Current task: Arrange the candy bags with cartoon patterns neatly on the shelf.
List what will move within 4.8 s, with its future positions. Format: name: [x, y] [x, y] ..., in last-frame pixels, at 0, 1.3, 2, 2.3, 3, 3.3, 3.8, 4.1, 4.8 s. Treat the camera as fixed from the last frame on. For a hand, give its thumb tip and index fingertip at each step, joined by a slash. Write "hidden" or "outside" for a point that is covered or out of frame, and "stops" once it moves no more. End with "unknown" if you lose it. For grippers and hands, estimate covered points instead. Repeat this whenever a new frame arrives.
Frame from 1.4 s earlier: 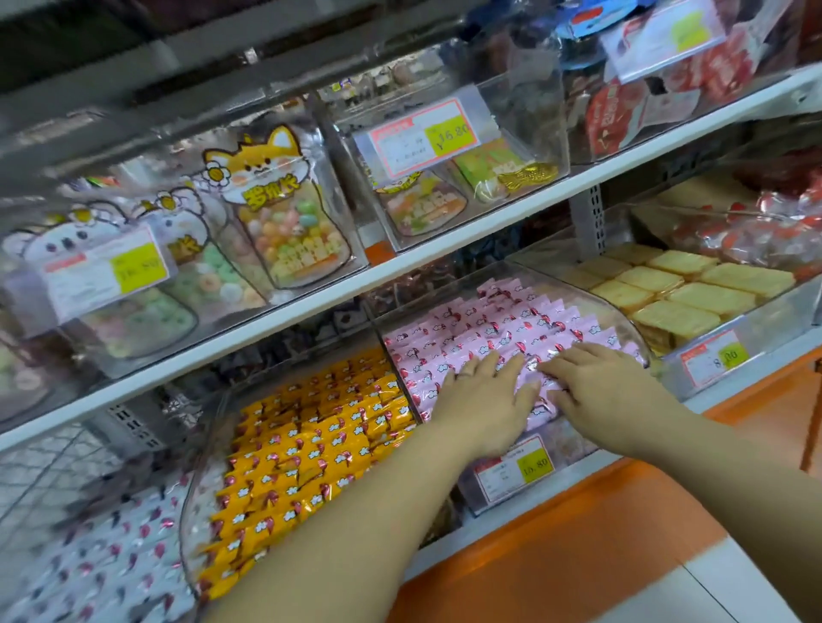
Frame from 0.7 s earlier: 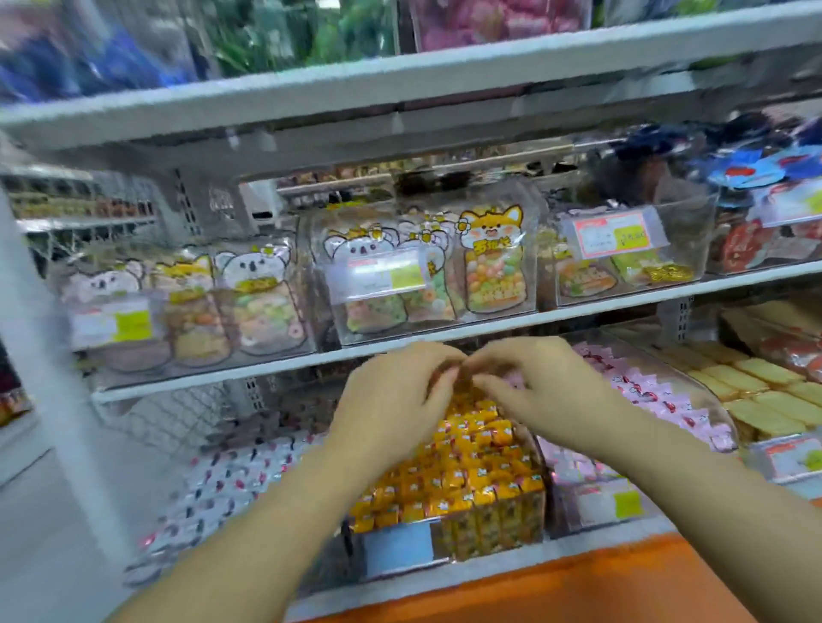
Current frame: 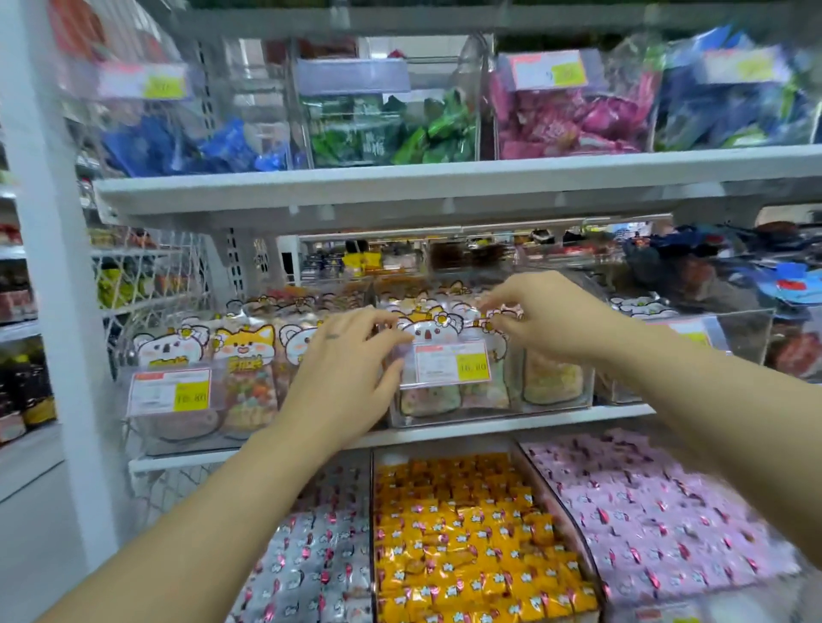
orange fox candy bag: [555, 360] [515, 258] [290, 270] [248, 273] [267, 277] [326, 330] [327, 367] [324, 368] [309, 360]
white koala candy bag: [302, 360] [302, 360] [302, 360] [302, 360] [347, 236] [378, 234] [445, 238] [550, 239] [558, 347]
left hand: [398, 356]/[409, 333] [439, 295]/[445, 269] [258, 269]/[260, 270] [219, 275]/[220, 273] [234, 279]/[238, 280] [296, 331]/[298, 327] [330, 322]/[337, 318] [342, 313]/[355, 299] [459, 311]/[455, 315]
right hand: [490, 311]/[471, 302] [514, 221]/[501, 209] [299, 260]/[315, 259] [278, 291]/[296, 283] [378, 202]/[380, 201] [419, 198]/[419, 195] [483, 197]/[481, 194] [584, 202]/[573, 194] [561, 302]/[542, 308]

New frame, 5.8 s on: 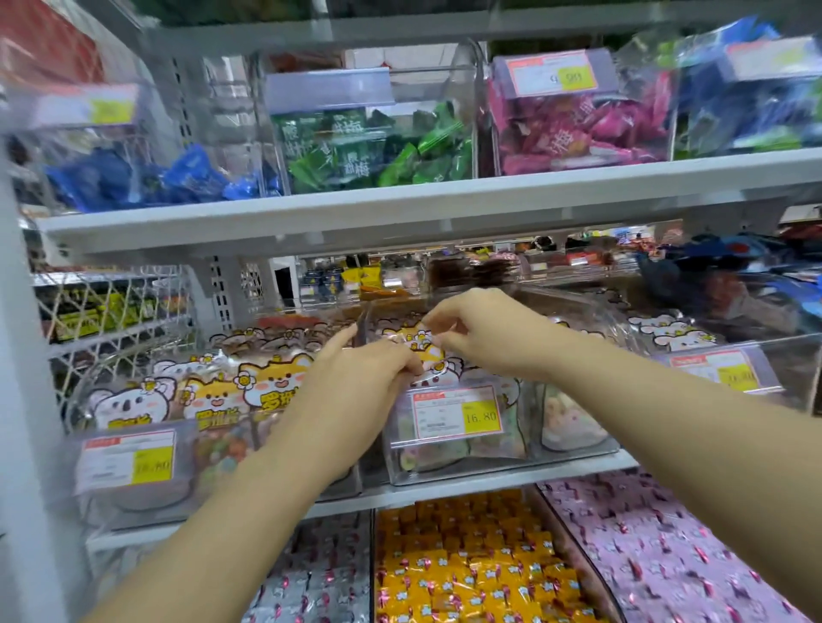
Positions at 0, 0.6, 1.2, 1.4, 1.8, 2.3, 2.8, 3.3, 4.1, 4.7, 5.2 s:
orange fox candy bag: [414, 347] [411, 297] [194, 317] [142, 333] [151, 308] [165, 336] [153, 443] [143, 438] stops
white koala candy bag: [136, 439] [136, 439] [136, 439] [139, 444] [12, 370] outside outside [53, 403] [429, 333] [419, 390] [432, 400]
left hand: [403, 360]/[422, 364] [382, 396]/[412, 377] [139, 386]/[147, 343] [121, 388]/[137, 366] outside outside outside outside/[32, 311] [396, 308]/[406, 272] [398, 350]/[413, 325] [421, 362]/[426, 346]
right hand: [431, 332]/[418, 320] [441, 246]/[438, 253] [228, 278]/[200, 268] [171, 295]/[140, 279] [207, 253]/[172, 249] [211, 285]/[199, 279] [138, 397]/[139, 408] [133, 334]/[97, 321] [441, 319]/[447, 315] [434, 346]/[420, 328] [437, 371]/[425, 334]

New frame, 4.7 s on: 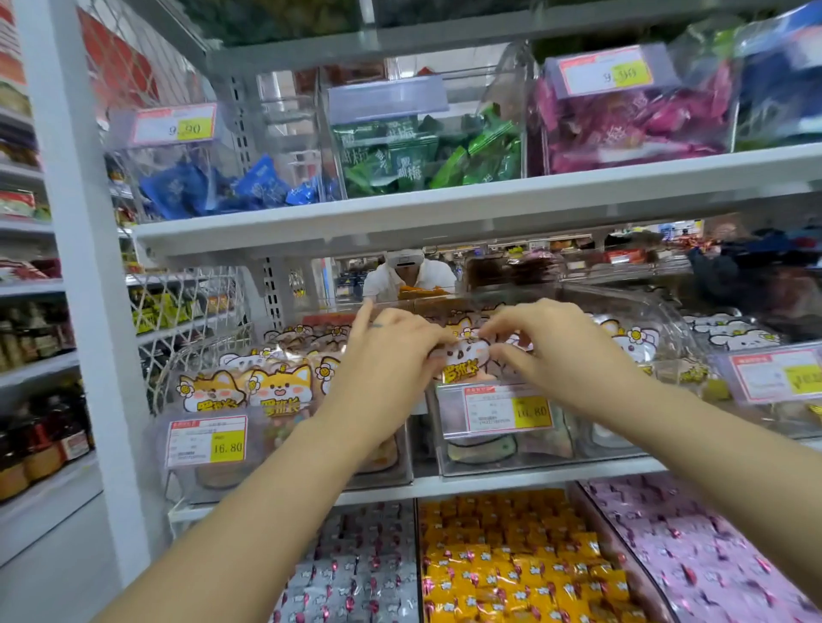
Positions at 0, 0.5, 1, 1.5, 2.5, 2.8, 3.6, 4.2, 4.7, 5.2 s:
white koala candy bag: [470, 383] [482, 393] [488, 394] [492, 403] hidden hidden hidden hidden hidden hidden
orange fox candy bag: hidden hidden hidden hidden [592, 334] [606, 322] [369, 288] [329, 291] [316, 283] [287, 311]
white koala candy bag: hidden hidden hidden hidden hidden [305, 346] [306, 369] [307, 384] [268, 312] [181, 304]
left hand: [449, 344]/[462, 321] [471, 356]/[475, 342] [486, 360]/[475, 357] [499, 354]/[471, 370] [568, 348]/[584, 322] [562, 365]/[584, 328] [322, 331]/[355, 333] [285, 352]/[295, 353] [220, 288]/[234, 293] [108, 279]/[122, 275]
right hand: [485, 341]/[470, 324] [488, 365]/[475, 330] [489, 395]/[485, 334] [495, 394]/[501, 363] [619, 335]/[606, 327] [616, 314]/[611, 321] [402, 227]/[390, 233] [353, 285]/[340, 269] [336, 279]/[321, 255] [307, 273]/[290, 264]

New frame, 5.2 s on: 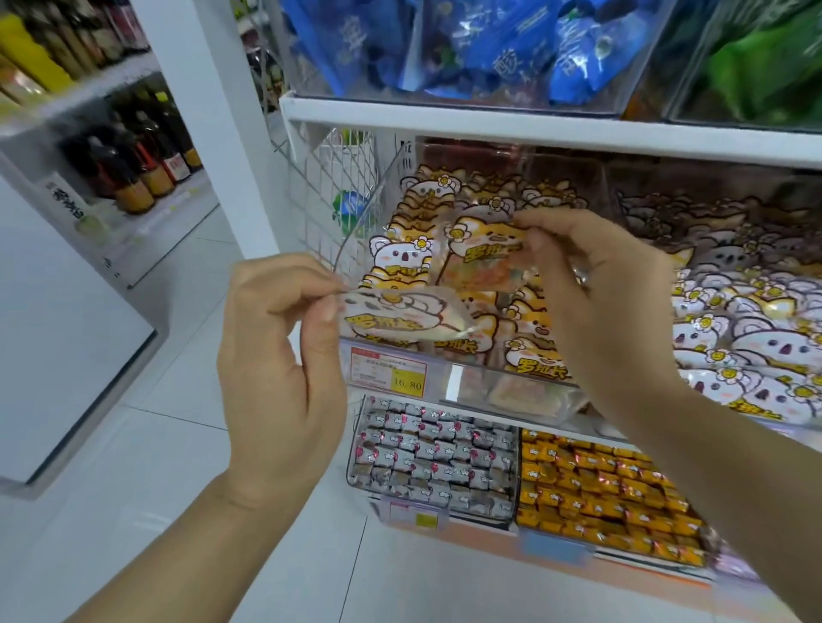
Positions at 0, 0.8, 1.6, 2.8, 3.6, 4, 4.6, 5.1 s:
orange fox candy bag: [485, 254] [459, 289] [455, 312] [468, 300] stops
white koala candy bag: [401, 316] [441, 389] [420, 388] [668, 388] outside outside outside outside
left hand: [315, 286]/[329, 278] [415, 353]/[427, 344] [388, 358]/[404, 348] [624, 330]/[632, 319] outside outside/[756, 350] outside outside
right hand: [539, 227]/[514, 202] [478, 288]/[487, 302] [435, 333]/[442, 316] [656, 389]/[665, 359] outside outside outside outside

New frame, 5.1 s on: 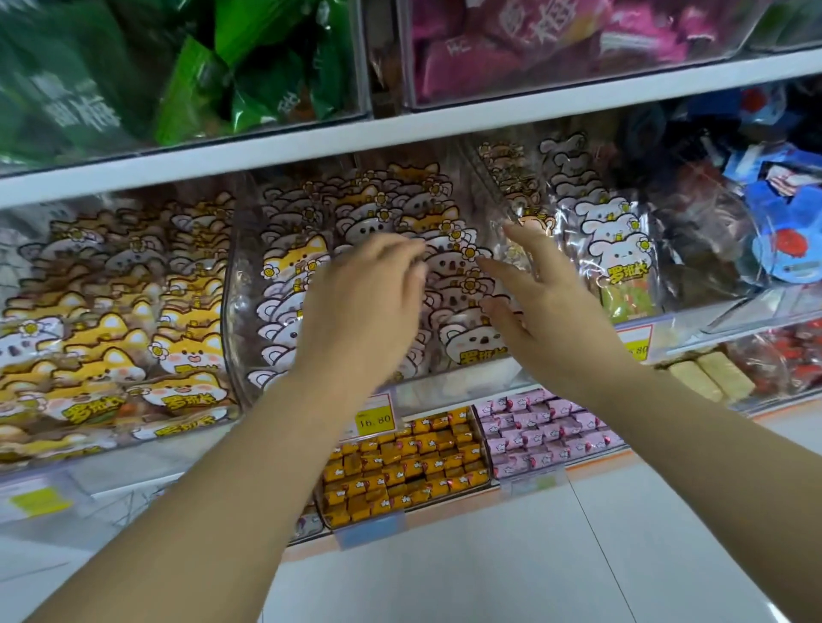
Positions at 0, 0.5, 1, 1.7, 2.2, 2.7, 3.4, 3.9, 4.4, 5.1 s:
orange fox candy bag: [381, 270] [381, 270] [386, 268] [316, 263] [67, 452] outside outside outside outside outside
white koala candy bag: [23, 343] [23, 343] [23, 343] [23, 343] [23, 343] [23, 343] [22, 362] outside [9, 328] [9, 328]
left hand: [422, 255]/[423, 228] [346, 247]/[352, 257] [343, 249]/[356, 252] [233, 254]/[256, 241] [35, 472]/[16, 409] outside outside outside outside outside/[16, 345]
right hand: [487, 295]/[483, 257] [484, 295]/[481, 257] [485, 296]/[481, 257] [411, 315]/[416, 260] [135, 490]/[125, 493] outside [29, 343]/[40, 353] outside outside outside

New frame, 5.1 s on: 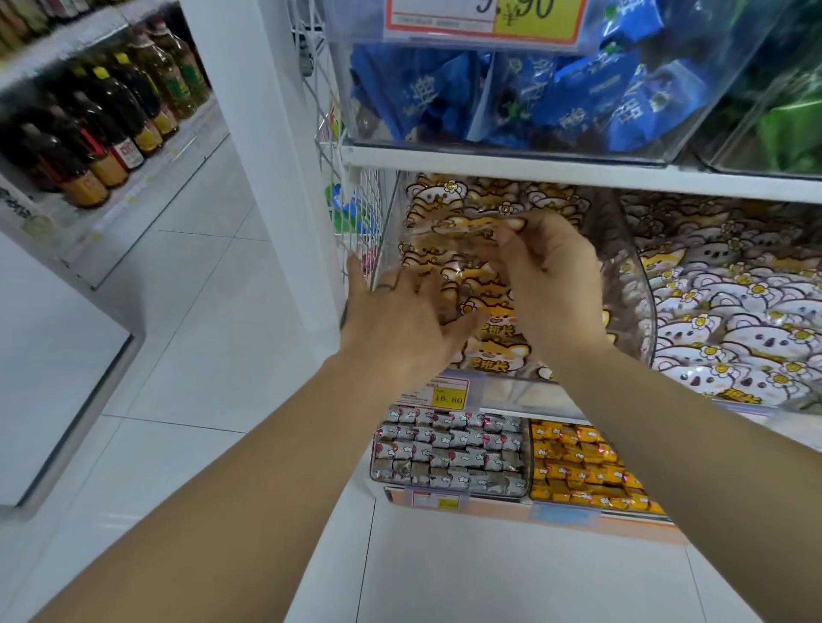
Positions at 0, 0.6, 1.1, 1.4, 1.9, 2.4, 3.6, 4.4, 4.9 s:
orange fox candy bag: [462, 234] [438, 251] [438, 253] [426, 272] stops
white koala candy bag: [578, 271] [578, 271] [578, 271] [578, 271] [578, 271] [580, 277] outside [757, 316] hidden
left hand: [484, 307]/[436, 269] [469, 341]/[426, 318] [459, 356]/[428, 319] [457, 355]/[429, 319] [477, 359]/[435, 299] [506, 350]/[456, 247] [761, 335]/[735, 299] [767, 342]/[719, 310] [663, 307]/[650, 261]
right hand: [502, 225]/[493, 224] [476, 216]/[472, 224] [462, 216]/[465, 213] [448, 250]/[448, 238] [479, 272]/[468, 253] [581, 318]/[563, 271] outside [745, 305]/[718, 303] [690, 248]/[661, 235]

